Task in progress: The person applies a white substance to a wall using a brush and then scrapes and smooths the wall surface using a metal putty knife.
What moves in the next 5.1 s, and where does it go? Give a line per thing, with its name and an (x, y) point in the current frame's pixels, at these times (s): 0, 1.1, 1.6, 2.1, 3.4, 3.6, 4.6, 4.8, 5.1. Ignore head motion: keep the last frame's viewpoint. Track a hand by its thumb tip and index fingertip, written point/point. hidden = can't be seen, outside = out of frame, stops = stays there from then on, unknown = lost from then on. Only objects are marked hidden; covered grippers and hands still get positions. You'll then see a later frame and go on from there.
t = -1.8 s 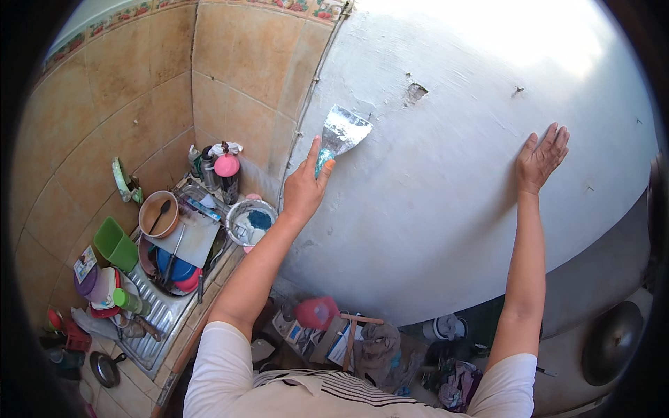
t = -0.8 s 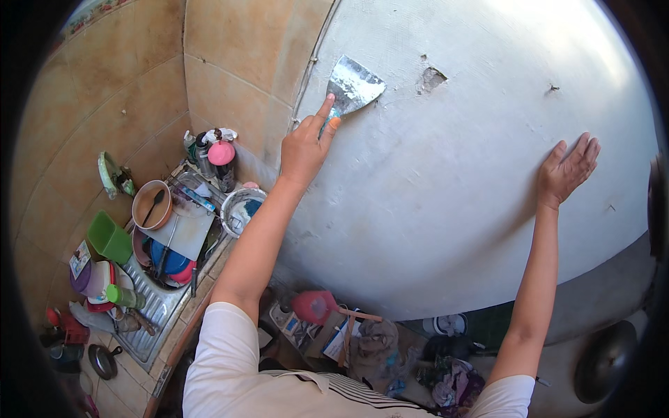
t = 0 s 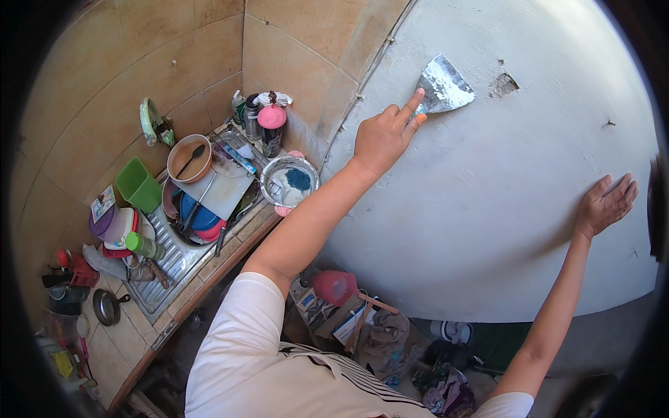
metal putty knife with teal handle: (439, 90) (460, 61) (431, 45) (442, 37) (545, 19) (561, 18) (418, 138) (435, 136) (443, 133)
left hand: (424, 120)/(424, 90) (443, 86)/(440, 58) (422, 72)/(415, 46) (426, 65)/(423, 39) (531, 42)/(520, 15) (543, 32)/(529, 3) (401, 160)/(404, 135) (415, 163)/(419, 136) (423, 159)/(428, 133)

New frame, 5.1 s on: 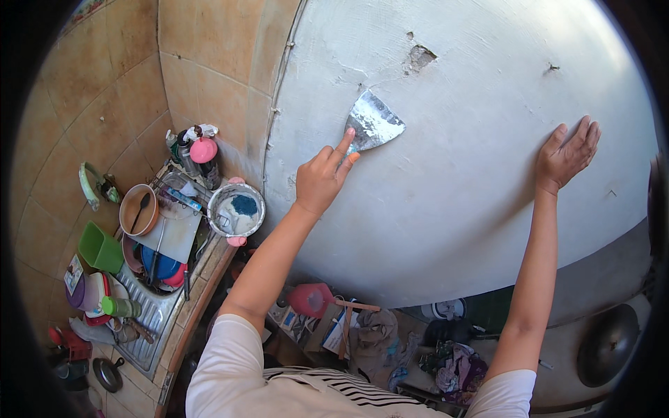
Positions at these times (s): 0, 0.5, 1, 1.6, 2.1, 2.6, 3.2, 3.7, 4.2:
metal putty knife with teal handle: (369, 125) (374, 103) (391, 77) (368, 81) (315, 81) (307, 105) (323, 201) (315, 191) (309, 189)
left hand: (354, 158)/(352, 130) (362, 140)/(357, 110) (376, 115)/(371, 84) (363, 122)/(350, 92) (313, 117)/(301, 91) (305, 142)/(290, 119) (335, 223)/(318, 213) (333, 208)/(319, 205) (329, 206)/(316, 204)
right hand: (561, 124)/(588, 116) (561, 123)/(587, 115) (561, 123)/(586, 114) (561, 124)/(587, 115) (561, 124)/(587, 114) (562, 122)/(585, 114) (567, 121)/(590, 114) (571, 123)/(593, 119) (575, 113)/(597, 125)

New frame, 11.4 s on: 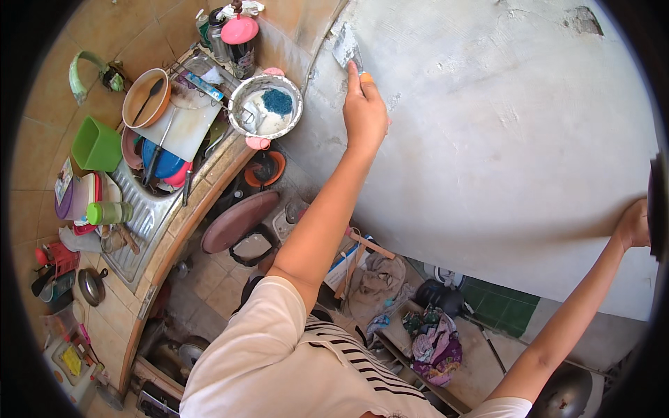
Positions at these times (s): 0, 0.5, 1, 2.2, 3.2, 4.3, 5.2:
metal putty knife with teal handle: (348, 52) (385, 93) (358, 179) (353, 148) (343, 150) (334, 164) (372, 155)
left hand: (367, 83)/(350, 66) (390, 131)/(377, 106) (365, 199)/(370, 205) (237, 189)/(241, 175) (240, 183)/(241, 160) stops

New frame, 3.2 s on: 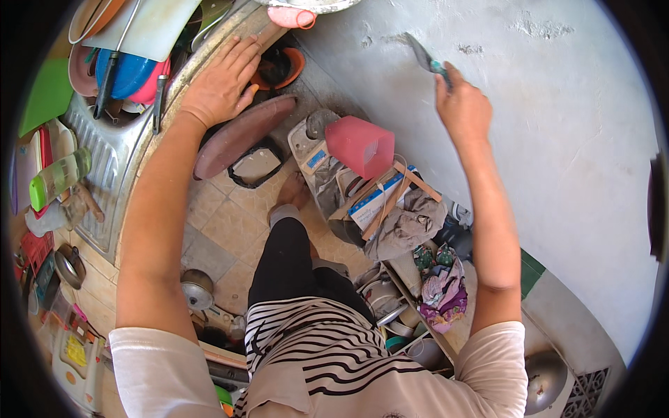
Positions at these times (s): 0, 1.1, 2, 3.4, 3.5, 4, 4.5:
metal putty knife with teal handle: (425, 59) (393, 73) (486, 82) (455, 70) (436, 62) (359, 44) (359, 53)
right hand: (444, 81)/(452, 72) (404, 92)/(410, 81) (512, 116)/(517, 105) (474, 94)/(480, 85) (453, 84)/(460, 76) (366, 56)/(377, 56) (367, 66)/(373, 58)

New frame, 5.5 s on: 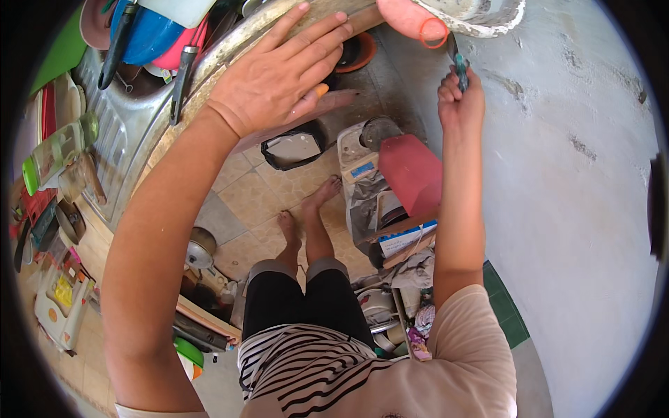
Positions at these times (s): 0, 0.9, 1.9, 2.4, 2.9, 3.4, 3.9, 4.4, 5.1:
metal putty knife with teal handle: (457, 57) (444, 46) (428, 67) (428, 71) (427, 76) (415, 65) (454, 99) (446, 92) (433, 81)
left hand: (318, 86)/(344, 44) (320, 86)/(329, 41) (321, 84)/(328, 43) (316, 79)/(345, 40) (310, 80)/(337, 41) (307, 84)/(331, 44) (308, 83)/(328, 44) (310, 82)/(331, 41) (314, 82)/(336, 44)
right hand: (465, 69)/(453, 64) (455, 53)/(450, 57) (435, 76)/(432, 79) (435, 77)/(432, 79) (433, 81)/(430, 85) (416, 67)/(411, 70) (463, 110)/(456, 113) (455, 102)/(451, 105) (443, 88)/(437, 91)

